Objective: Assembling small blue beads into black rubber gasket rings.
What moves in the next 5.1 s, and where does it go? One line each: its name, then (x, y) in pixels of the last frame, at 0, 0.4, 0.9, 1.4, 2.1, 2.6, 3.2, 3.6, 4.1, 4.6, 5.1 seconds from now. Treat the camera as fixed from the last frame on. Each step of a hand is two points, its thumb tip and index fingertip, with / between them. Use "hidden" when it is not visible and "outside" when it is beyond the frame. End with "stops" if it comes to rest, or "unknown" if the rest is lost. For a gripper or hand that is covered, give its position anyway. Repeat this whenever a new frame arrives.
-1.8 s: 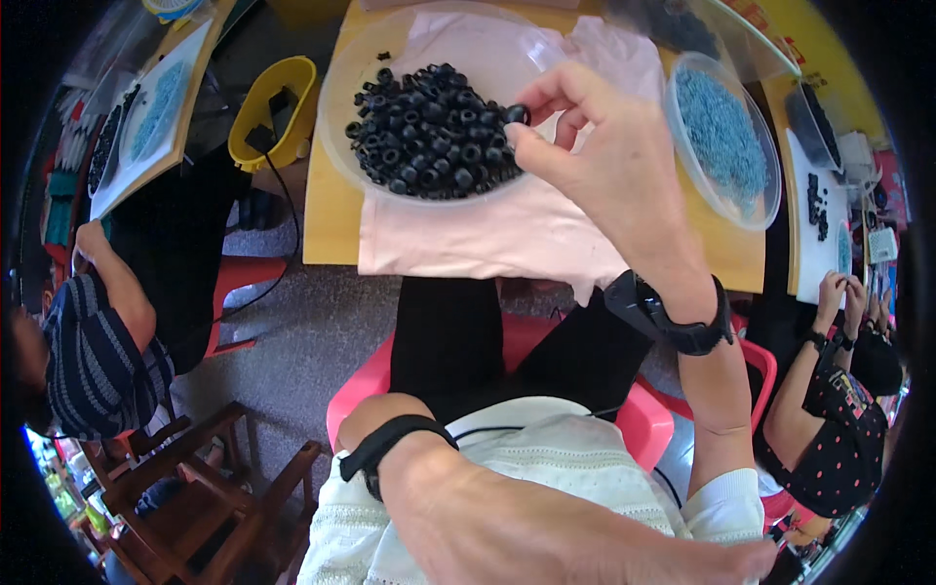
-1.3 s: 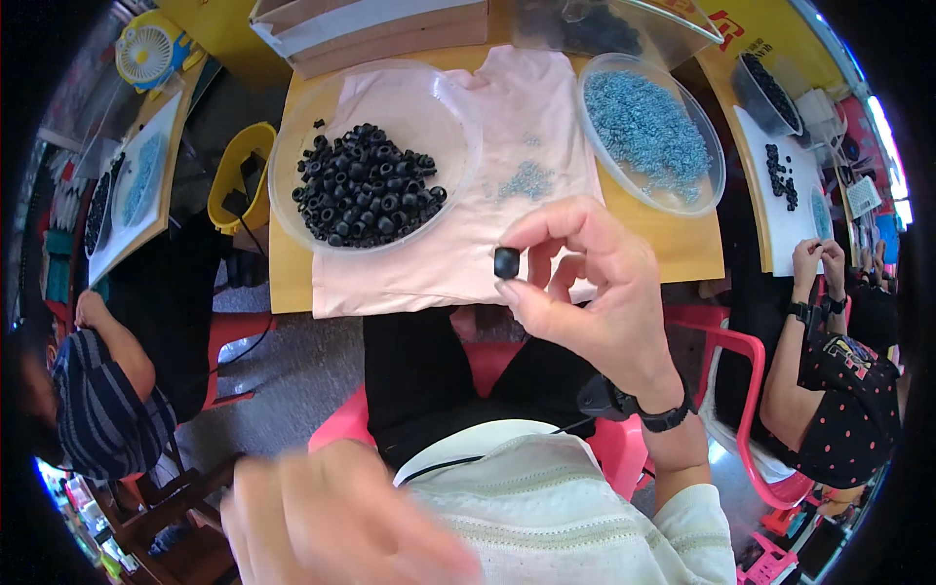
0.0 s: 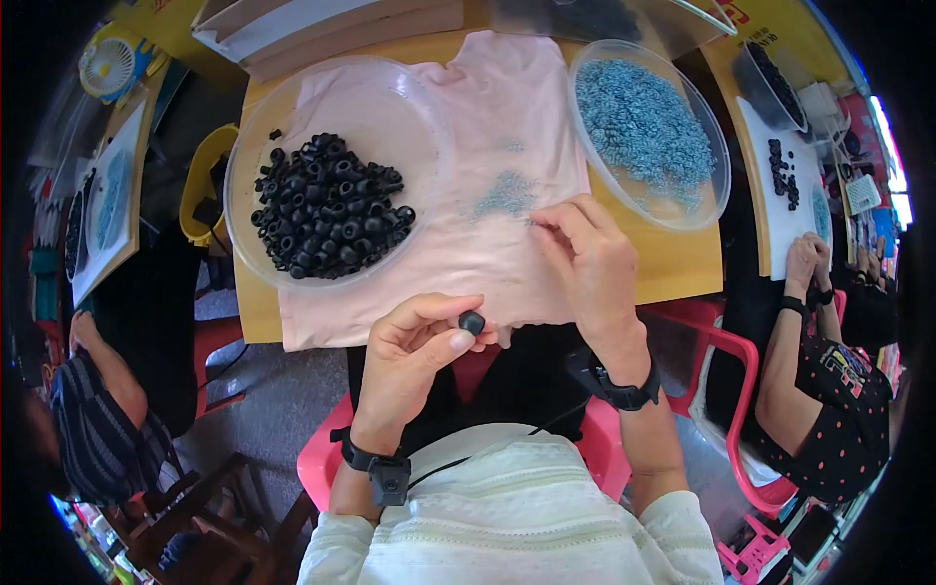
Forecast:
black round bead housing: (471, 323) (472, 333) (458, 344) (479, 350) (411, 331) (403, 352) (415, 347) (457, 365) (469, 373) (467, 368) (475, 360)
small bluish metal spring: (528, 221) (510, 292) (501, 346) (486, 354) (412, 329) (405, 353) (417, 348) (456, 363) (472, 370) (478, 365) (483, 361)
small black plunger insert: hidden hidden hidden hidden hidden hidden (427, 219) (487, 309) (485, 372) (476, 366) (485, 355)
left hand: (466, 338)/(471, 299) (471, 349)/(474, 313) (453, 357)/(460, 320) (469, 361)/(475, 327) (403, 340)/(408, 312) (402, 362)/(399, 335) (410, 360)/(408, 333) (448, 381)/(450, 344) (466, 392)/(454, 360) (463, 383)/(459, 359) (469, 376)/(473, 346)
right hand: (543, 233)/(546, 222) (527, 300)/(524, 284) (518, 356)/(517, 340) (507, 365)/(511, 354) (446, 344)/(418, 314) (413, 187)/(407, 186) (435, 231)/(427, 211) (510, 309)/(483, 285) (503, 377)/(496, 352) (487, 373)/(490, 360) (495, 367)/(493, 346)

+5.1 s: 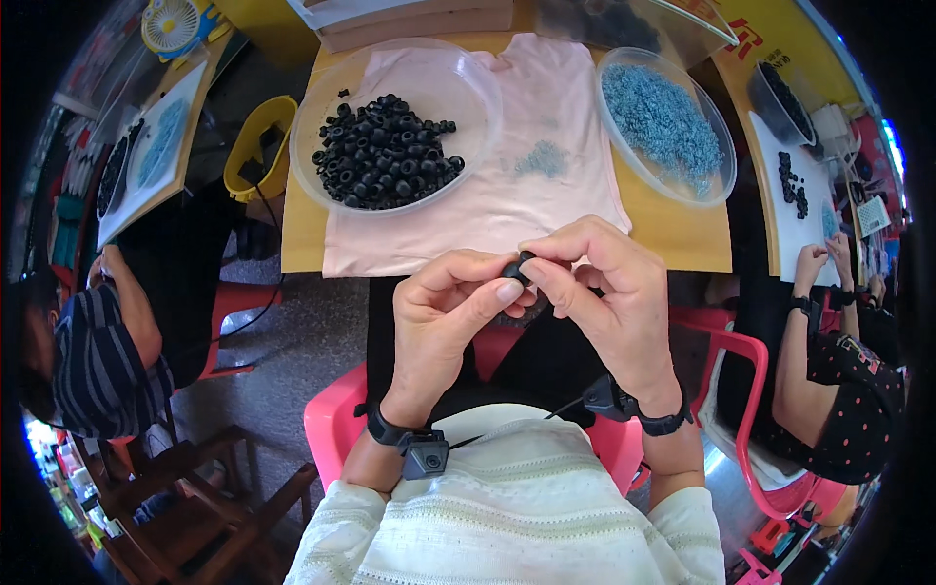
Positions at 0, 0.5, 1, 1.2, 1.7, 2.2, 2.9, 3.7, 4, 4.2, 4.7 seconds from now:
black round bead housing: (513, 273) (519, 278) (520, 283) (522, 281) (529, 271) (538, 279) (547, 278) (543, 271) (533, 253) (520, 245) (542, 233)
small black plunger insert: (525, 259) (550, 252) (530, 266) (529, 263) (536, 259) (544, 266) (555, 266) (549, 262) (542, 248) (534, 244) hidden
left hand: (506, 288)/(512, 261) (504, 289)/(514, 267) (503, 291)/(511, 279) (499, 283)/(508, 282) (509, 277)/(517, 269) (517, 282)/(527, 276) (525, 269)/(556, 281) (523, 258)/(549, 272) (520, 255)/(530, 243) (515, 246)/(523, 230) (537, 245)/(543, 224)
right hand: (534, 269)/(533, 252) (562, 256)/(548, 240) (543, 266)/(536, 256) (539, 265)/(536, 261) (546, 271)/(547, 254) (555, 274)/(558, 260) (551, 290)/(567, 267) (545, 287)/(563, 261) (539, 269)/(555, 246) (544, 266)/(552, 248) (558, 253)/(564, 242)

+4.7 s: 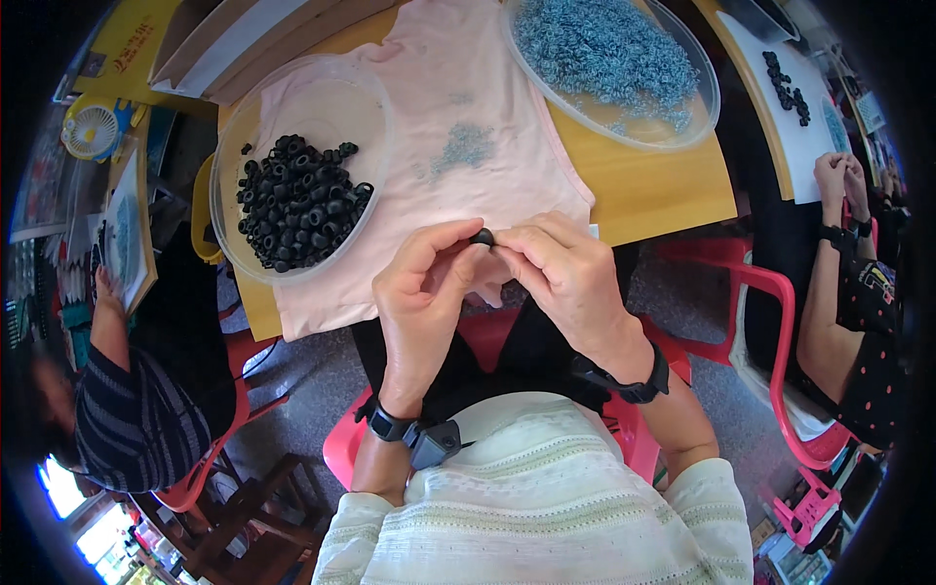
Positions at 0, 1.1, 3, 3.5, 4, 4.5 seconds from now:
left hand: (478, 255)/(479, 228) (487, 269)/(484, 243) (508, 276)/(499, 249) (507, 282)/(500, 254) (509, 277)/(502, 248) (494, 254)/(490, 230)
right hand: (508, 254)/(509, 242) (468, 187)/(496, 218) (459, 174)/(496, 205) (470, 180)/(503, 210) (472, 174)/(507, 208) (491, 157)/(504, 186)

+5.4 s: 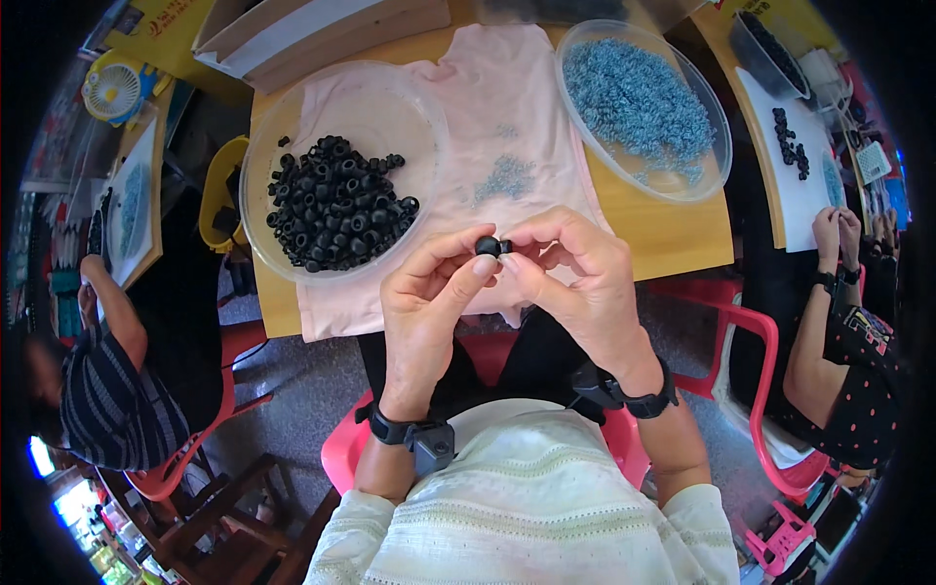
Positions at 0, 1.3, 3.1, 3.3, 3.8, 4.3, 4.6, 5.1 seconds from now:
black round bead housing: (487, 247) (512, 263) (527, 294) (535, 301) (511, 266) (519, 270) (539, 72) hidden
small black plunger insert: (505, 247) (523, 260) hidden hidden (526, 269) (547, 166) (560, 77) hidden
left hand: (488, 263)/(484, 228) (503, 275)/(502, 249) (508, 295)/(519, 290) (508, 292)/(519, 288) (506, 280)/(504, 246) (503, 273)/(506, 260) (466, 269)/(476, 263) (448, 278)/(451, 264)
right hand: (512, 259)/(516, 241) (536, 260)/(530, 259) (535, 308)/(542, 283) (536, 308)/(541, 283) (568, 287)/(577, 245) (535, 292)/(535, 257) (552, 101)/(562, 62) outside

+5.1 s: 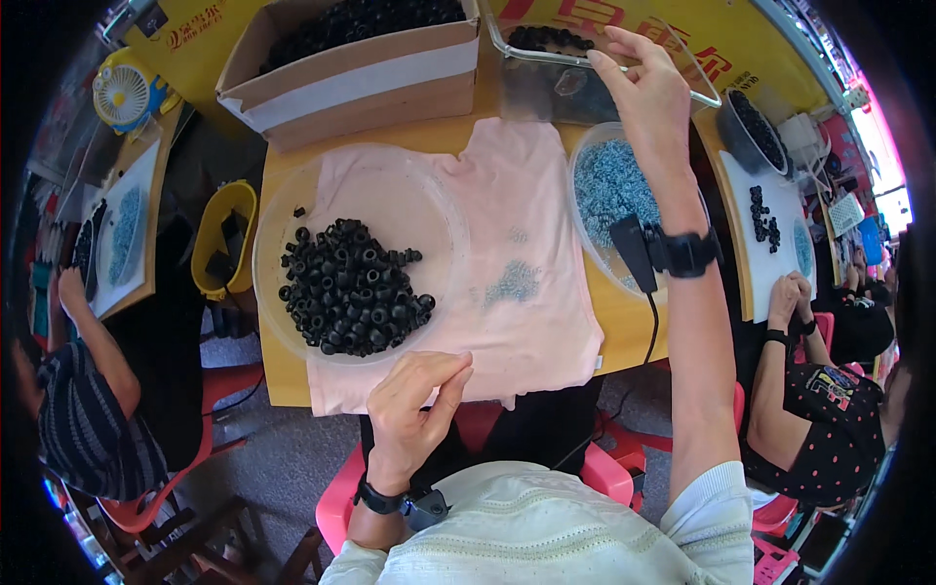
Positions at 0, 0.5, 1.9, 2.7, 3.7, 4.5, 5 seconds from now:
black round bead housing: hidden hidden hidden hidden (454, 384) (493, 358) (480, 360)
left hand: (460, 370)/(466, 360) (470, 386)/(474, 374) (559, 411)/(584, 375) (444, 411)/(453, 386) (461, 400)/(447, 359) (492, 375)/(499, 342) (477, 368)/(479, 332)
right hand: (598, 56)/(613, 39) (530, 235)/(530, 226) (577, 292)/(574, 281) (435, 286)/(434, 275) (474, 387)/(461, 382) (532, 245)/(531, 236) (538, 251)/(539, 242)

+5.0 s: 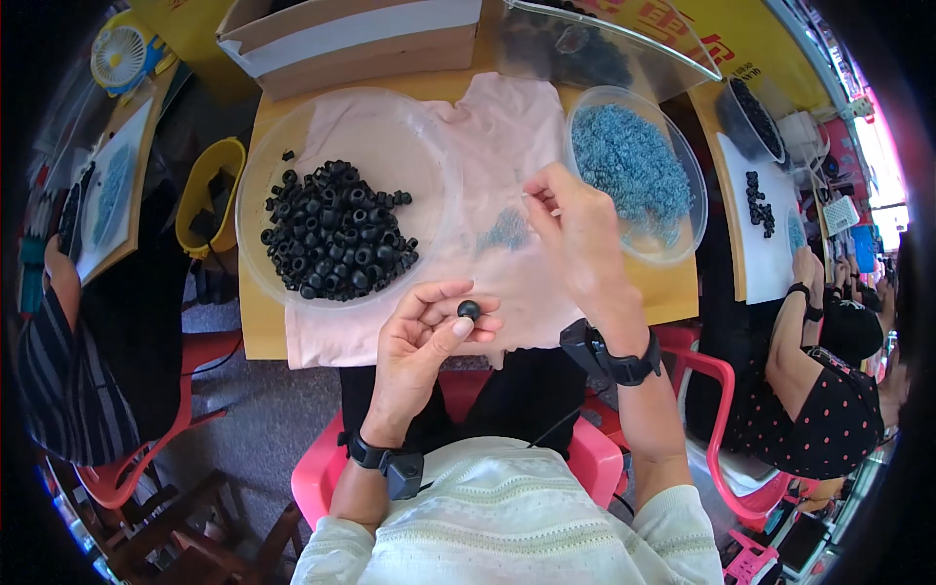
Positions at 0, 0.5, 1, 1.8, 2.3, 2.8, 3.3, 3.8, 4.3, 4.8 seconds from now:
black round bead housing: (468, 310) (481, 342) (478, 354) (481, 355) (474, 345) (333, 335) (102, 492) hidden (101, 539) (96, 506)
small bluish metal spring: (525, 195) (536, 310) (521, 360) (494, 359) (478, 341) (331, 333) (99, 493) (97, 499) (95, 505) (93, 509)
left hand: (465, 318)/(468, 281) (477, 356)/(481, 311) (472, 367)/(473, 332) (473, 366)/(472, 336) (459, 352)/(472, 331) (319, 357)/(325, 322) (113, 519)/(94, 482) unknown
right hand: (532, 201)/(533, 193) (549, 319)/(544, 294) (536, 367)/(531, 349) (511, 366)/(518, 351) (514, 351)/(509, 330) (504, 330)/(492, 314) (408, 388)/(388, 382) (440, 451)/(428, 441) (431, 422)/(425, 411) (436, 388)/(429, 382)

